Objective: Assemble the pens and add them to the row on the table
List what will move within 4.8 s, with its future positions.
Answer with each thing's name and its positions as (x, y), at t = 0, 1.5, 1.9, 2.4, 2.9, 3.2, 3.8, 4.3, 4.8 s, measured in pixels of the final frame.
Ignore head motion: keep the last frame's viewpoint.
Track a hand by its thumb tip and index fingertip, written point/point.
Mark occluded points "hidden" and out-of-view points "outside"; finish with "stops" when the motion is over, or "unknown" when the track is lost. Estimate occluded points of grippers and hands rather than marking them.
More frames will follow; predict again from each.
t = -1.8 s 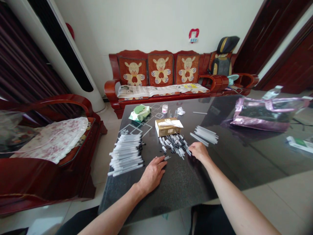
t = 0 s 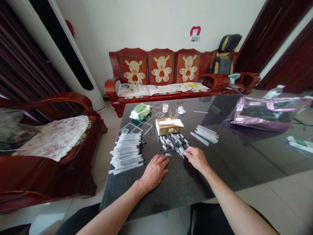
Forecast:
short translucent pen cap: hidden hidden (183, 149) (168, 158) (160, 159) (162, 150) stops
left hand: (168, 170)/(172, 162) (163, 168)/(168, 162) (163, 167)/(168, 163) (164, 160)/(165, 158) (160, 157)/(160, 156) (159, 156)/(159, 147) (162, 167)/(166, 161) (163, 168)/(169, 163) (163, 167)/(168, 163)
right hand: (186, 153)/(186, 156) (186, 151)/(185, 152) (184, 151)/(184, 152) (171, 158)/(171, 159) (173, 153)/(173, 155) (182, 148)/(181, 150) (188, 147)/(187, 150) (207, 143)/(206, 144) (202, 145)/(203, 146)

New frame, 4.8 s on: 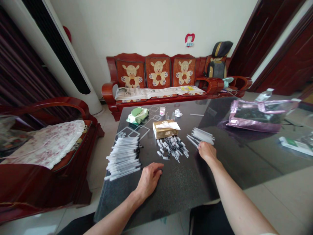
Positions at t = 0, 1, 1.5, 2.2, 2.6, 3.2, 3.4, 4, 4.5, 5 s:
translucent pen barrel: (194, 143) (155, 162) (137, 151) (134, 150) (150, 162) (151, 164) (151, 162) (151, 162) (144, 155) (145, 155)
thin pen refill: hidden hidden (156, 161) (154, 163) (159, 168) hidden hidden hidden hidden hidden
small pen tip section: hidden hidden hidden hidden hidden hidden hidden (166, 149) (158, 160) (158, 160)
left hand: (160, 171)/(166, 167) (152, 156)/(155, 158) (140, 148)/(140, 149) (137, 146)/(136, 149) (153, 158)/(152, 159) (154, 160)/(154, 161) (153, 159)/(153, 160) (153, 158)/(153, 159) (147, 152)/(146, 152) (148, 153)/(147, 153)
right hand: (199, 147)/(199, 148) (160, 170)/(162, 173) (163, 169)/(161, 171) (162, 172)/(160, 174) (160, 172)/(158, 166) (164, 167)/(163, 166) (171, 150)/(170, 150) (166, 150)/(165, 150) (158, 161)/(160, 159) (158, 161)/(159, 160)

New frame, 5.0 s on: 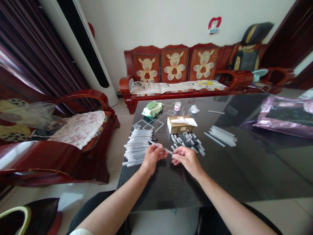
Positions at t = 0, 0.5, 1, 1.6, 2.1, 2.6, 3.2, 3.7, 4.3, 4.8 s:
translucent pen barrel: (161, 148) (162, 147) (162, 147) (162, 147) (163, 147) (162, 147) (163, 147) (167, 148) (141, 143) hidden
left hand: (163, 146)/(162, 146) (163, 146)/(162, 146) (163, 146)/(162, 146) (163, 146)/(162, 145) (163, 146)/(162, 145) (163, 146)/(162, 145) (163, 146)/(162, 145) (160, 144)/(161, 145) (140, 145)/(143, 144) (145, 147)/(147, 145)
right hand: (173, 155)/(174, 154) (175, 152)/(174, 153) (175, 151)/(173, 155) (177, 150)/(174, 153) (176, 151)/(174, 156) (176, 151)/(174, 155) (176, 151)/(174, 156) (180, 150)/(178, 155) (182, 151)/(179, 154) (197, 141)/(195, 143)

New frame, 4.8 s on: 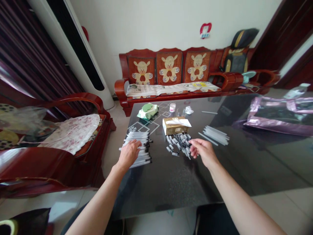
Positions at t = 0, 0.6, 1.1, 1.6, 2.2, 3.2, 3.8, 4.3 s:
translucent pen barrel: (208, 139) (207, 138) (189, 139) (159, 153) (158, 153) (161, 156) (161, 155) (151, 147)
thin pen refill: hidden hidden hidden hidden hidden hidden (185, 152) (173, 152)
left hand: (140, 150)/(142, 147) (173, 175)/(176, 176) (171, 166)/(173, 163) (164, 154)/(164, 156) (162, 153)/(163, 154) (165, 155)/(165, 157) (165, 155)/(165, 157) (155, 147)/(155, 146)
right hand: (191, 141)/(189, 143) (217, 142)/(215, 141) (195, 145)/(194, 146) (186, 149)/(184, 151) (193, 149)/(193, 150) (192, 150)/(191, 151) (187, 153)/(188, 155) (183, 160)/(184, 162)

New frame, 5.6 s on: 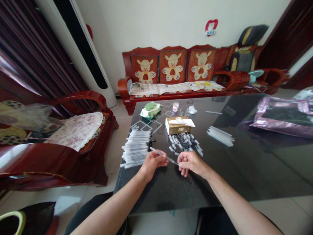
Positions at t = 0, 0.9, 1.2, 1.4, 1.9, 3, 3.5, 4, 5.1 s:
small pen tip section: hidden (199, 156) (178, 154) (176, 157) stops
right hand: (179, 165)/(179, 164) (197, 159)/(200, 160) (183, 157)/(182, 155) (176, 158)/(176, 157) (176, 158)/(176, 157) (175, 158)/(175, 156) (176, 154)/(175, 159) stops

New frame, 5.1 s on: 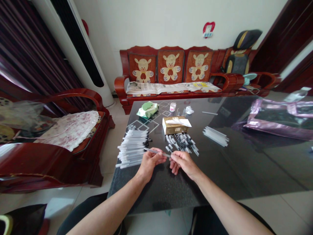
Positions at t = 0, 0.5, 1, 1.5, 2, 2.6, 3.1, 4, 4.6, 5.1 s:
translucent pen barrel: (158, 152) (158, 152) (158, 152) (160, 151) (144, 149) (138, 145) hidden hidden hidden hidden
left hand: (162, 153)/(162, 152) (162, 153)/(162, 152) (161, 152)/(161, 152) (150, 143)/(150, 137) (151, 151)/(155, 150) (138, 149)/(141, 148) (155, 154)/(158, 152) (171, 173)/(174, 175) stops
right hand: (172, 155)/(171, 160) (172, 154)/(171, 161) (173, 153)/(170, 159) (173, 155)/(173, 161) (172, 156)/(171, 161) (186, 147)/(184, 150) (203, 144)/(201, 145) (192, 147)/(191, 148) (192, 147)/(191, 148) (213, 143)/(215, 139)

